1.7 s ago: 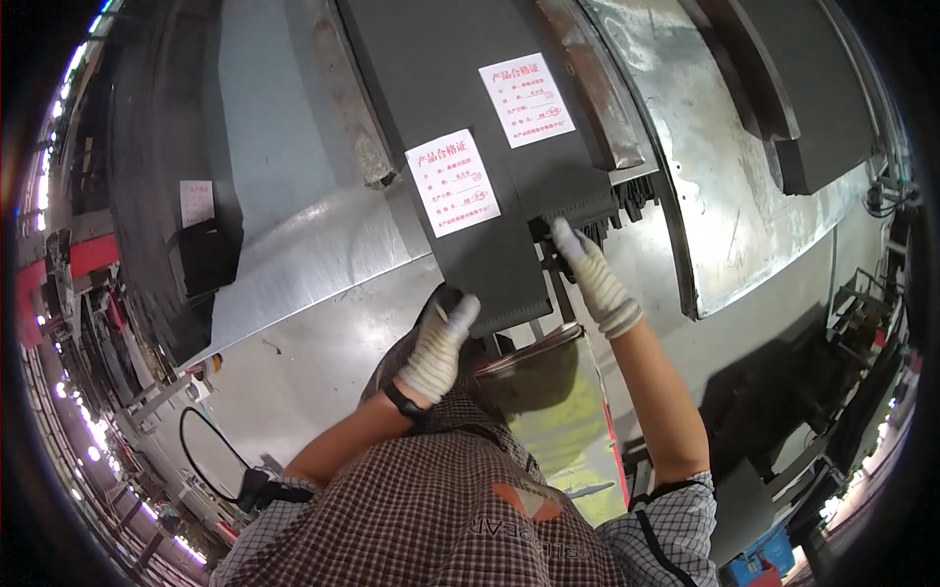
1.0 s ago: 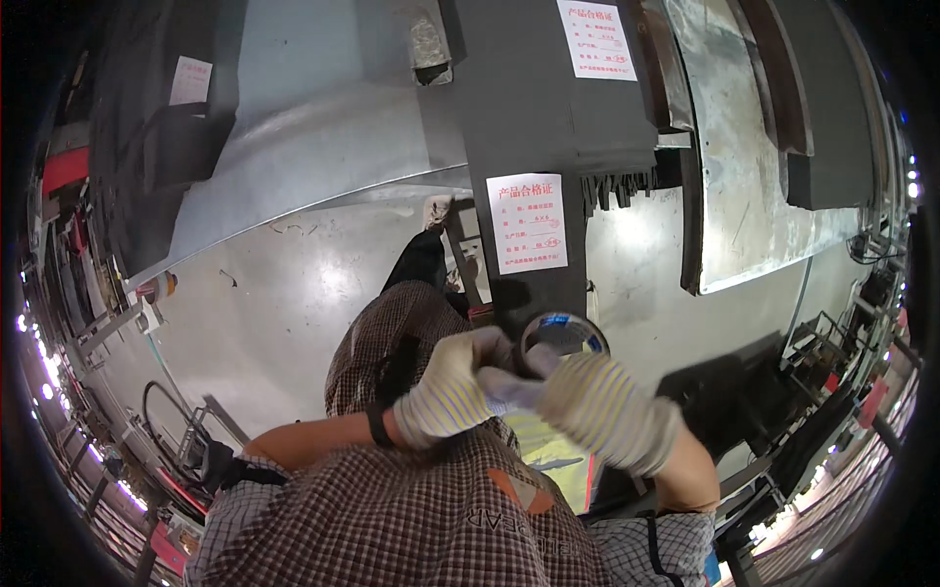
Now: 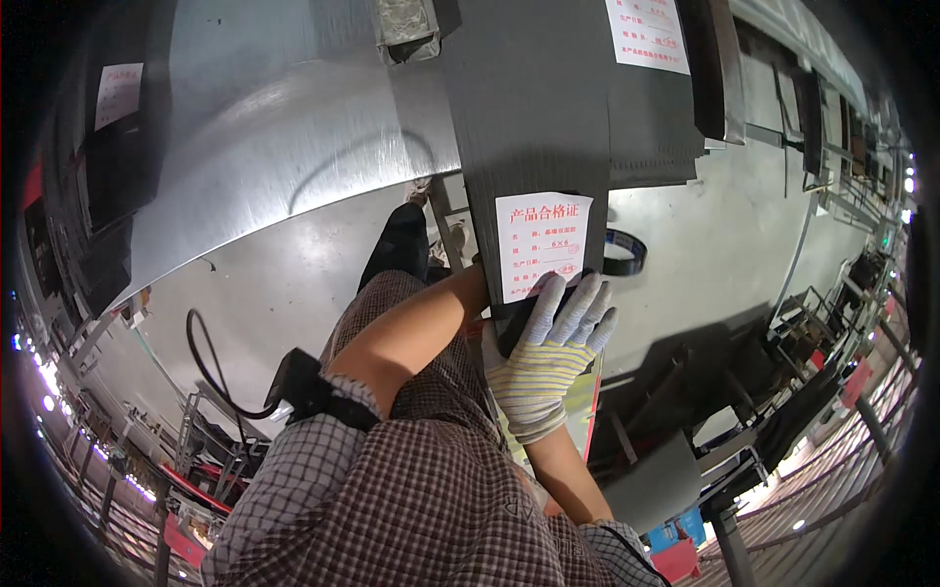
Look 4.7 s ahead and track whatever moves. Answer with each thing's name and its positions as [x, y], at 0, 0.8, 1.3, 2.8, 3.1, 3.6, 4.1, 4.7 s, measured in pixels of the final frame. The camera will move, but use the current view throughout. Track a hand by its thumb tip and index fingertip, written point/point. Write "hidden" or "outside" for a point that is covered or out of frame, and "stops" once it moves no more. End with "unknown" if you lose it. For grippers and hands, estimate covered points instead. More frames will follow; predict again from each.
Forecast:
bundle of black strips with label: [536, 154] [489, 63] [503, 74] [536, 192] [527, 187] [521, 206] [530, 253] [539, 257]
black tape roll with blue core: [617, 252] [513, 305] [594, 210] hidden [497, 320] [607, 254] [619, 268] [641, 295]
left hand: [520, 248]/[538, 231] [499, 265]/[502, 236] [539, 246]/[518, 210] [499, 250]/[504, 233] [453, 318]/[467, 312] [532, 316]/[517, 274] [546, 294]/[516, 239] [446, 341]/[430, 343]
right hand: [501, 330]/[563, 280] [502, 339]/[503, 315] [578, 215]/[574, 206] [491, 318]/[542, 264] [488, 314]/[552, 240] [594, 265]/[592, 262] [567, 264]/[598, 269] [600, 340]/[601, 296]

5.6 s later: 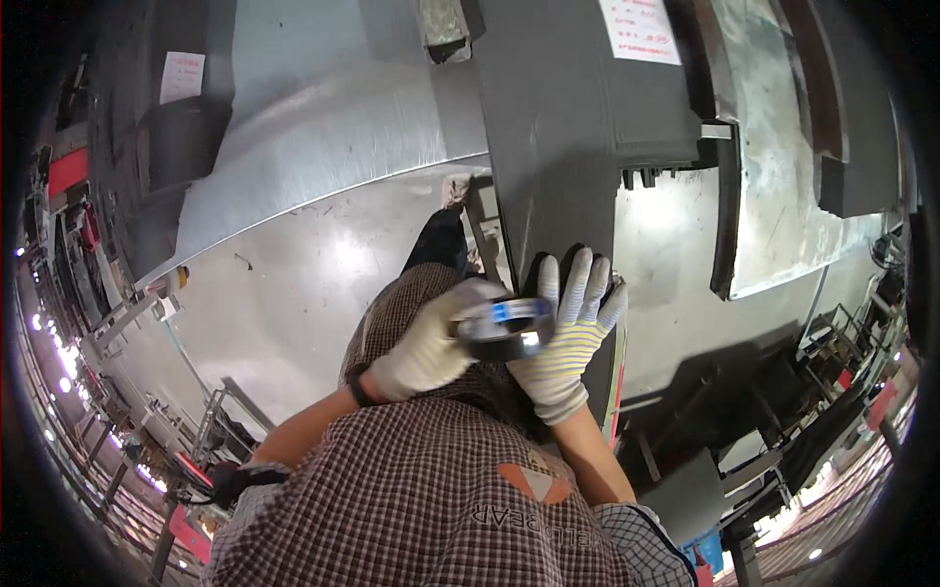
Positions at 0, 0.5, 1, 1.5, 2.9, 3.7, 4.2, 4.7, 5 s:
bundle of black strips with label: [558, 242] [559, 258] [570, 306] [570, 362] [562, 343] [567, 376] [507, 380] [308, 126] [175, 15]
black tape roll with blue core: [504, 327] [640, 254] [636, 261] [661, 249] [480, 344] [650, 282] [583, 332] [478, 399] [279, 93]
left hand: [479, 333]/[486, 312] [554, 323]/[542, 280] [574, 293]/[551, 240] [529, 299]/[498, 257] [464, 347]/[484, 313] [566, 266]/[550, 204] [418, 257]/[481, 251] [394, 315]/[411, 305] [318, 240]/[365, 227]
right hand: [520, 321]/[546, 256] [620, 271]/[621, 260] [587, 272]/[612, 259] [628, 281]/[643, 236] [529, 331]/[618, 290] [618, 293]/[631, 278] [548, 497]/[578, 454] [409, 403]/[443, 359] [237, 152]/[256, 96]

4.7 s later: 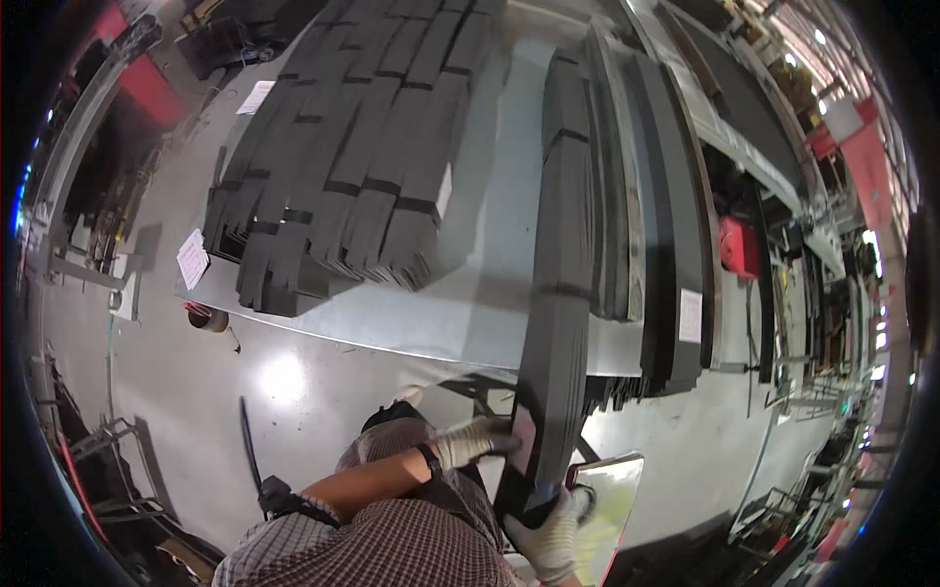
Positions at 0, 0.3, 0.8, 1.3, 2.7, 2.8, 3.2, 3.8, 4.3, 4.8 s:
bundle of black strips with label: [561, 301] [502, 135] [473, 134] stops
bundle of black strips with label: [668, 205] [668, 205] [668, 205] [668, 205] [675, 297] [674, 309] [689, 324] [689, 324] [671, 337] [644, 339]
black tape roll with blue core: [582, 502] [542, 266] [699, 337] [712, 307] [670, 424] [668, 435] [657, 453] [646, 440] [606, 443] [661, 421]
long rusty metal bar: [702, 205] [702, 205] [702, 205] [700, 191] [701, 323] stops
long gray metal bar: [617, 183] [617, 183] [617, 183] [639, 173] [654, 271] stops
left hand: [519, 444]/[519, 444] [465, 373]/[494, 379] [588, 354]/[582, 302] [614, 303]/[613, 251] [643, 389]/[626, 390] [639, 404]/[621, 404] [640, 475]/[626, 468] [569, 423]/[573, 408] [594, 444]/[596, 429] [626, 451]/[618, 429]
right hand: [509, 515]/[556, 477] [473, 276]/[509, 250] [650, 339]/[676, 317] [689, 302]/[698, 299] [653, 408]/[648, 411] [648, 423]/[646, 425] [652, 490]/[642, 464] [649, 433]/[686, 392] [616, 443]/[654, 402] [654, 427]/[652, 425]

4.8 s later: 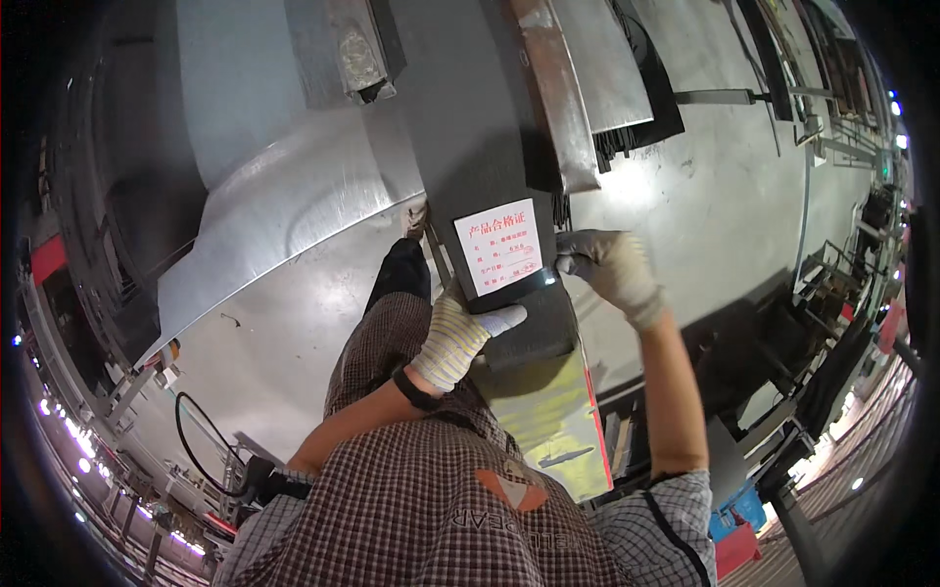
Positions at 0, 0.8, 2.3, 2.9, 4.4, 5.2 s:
bundle of black strips with label: [470, 139] [497, 217] [490, 229] [501, 259] [495, 238] [509, 253]
black tape roll with blue core: [577, 252] [603, 252] [563, 329] hidden [462, 328] [574, 252]
left hand: [516, 322]/[504, 283] [500, 290]/[478, 261] [500, 318]/[501, 290] [518, 321]/[490, 264] [450, 330]/[453, 313] [499, 260]/[477, 227]
right hand: [565, 268]/[563, 262] [554, 274]/[572, 257] [538, 343]/[531, 318] [541, 298]/[578, 292] [479, 324]/[518, 257] [552, 240]/[557, 226]

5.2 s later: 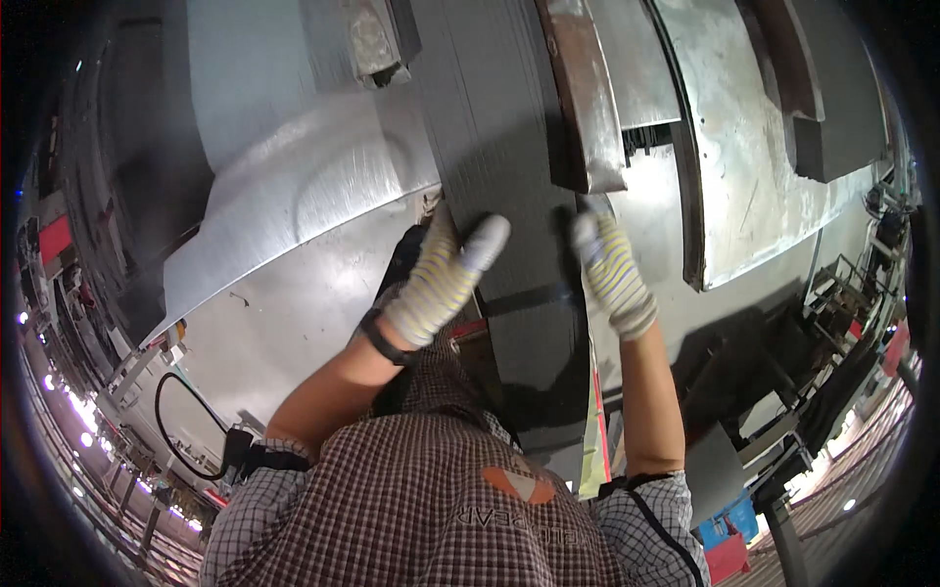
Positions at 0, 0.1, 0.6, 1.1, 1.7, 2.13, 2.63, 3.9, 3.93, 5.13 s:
bundle of black strips with label: [526, 249] [526, 272] [538, 361] [533, 353] [548, 373] [540, 336] [543, 388] [498, 386] [495, 382] outside
black tape roll with blue core: [594, 253] [606, 245] [603, 253] [544, 400] [598, 285] [598, 289] [501, 360] [623, 82] [623, 82] hidden
left hand: [515, 257]/[494, 220] [517, 263]/[500, 221] [525, 302]/[497, 255] [501, 427]/[477, 398] [493, 325]/[507, 293] [558, 278]/[564, 238] [481, 317]/[504, 290] [427, 309]/[462, 277] [413, 304]/[454, 275] [133, 320]/[145, 310]
right hand: [572, 238]/[576, 222] [554, 258]/[577, 235] [551, 291]/[582, 268] [538, 423]/[512, 384] [590, 304]/[622, 273] [499, 357]/[580, 315] [485, 410]/[536, 341] [538, 450]/[574, 368] [533, 462]/[562, 387] outside

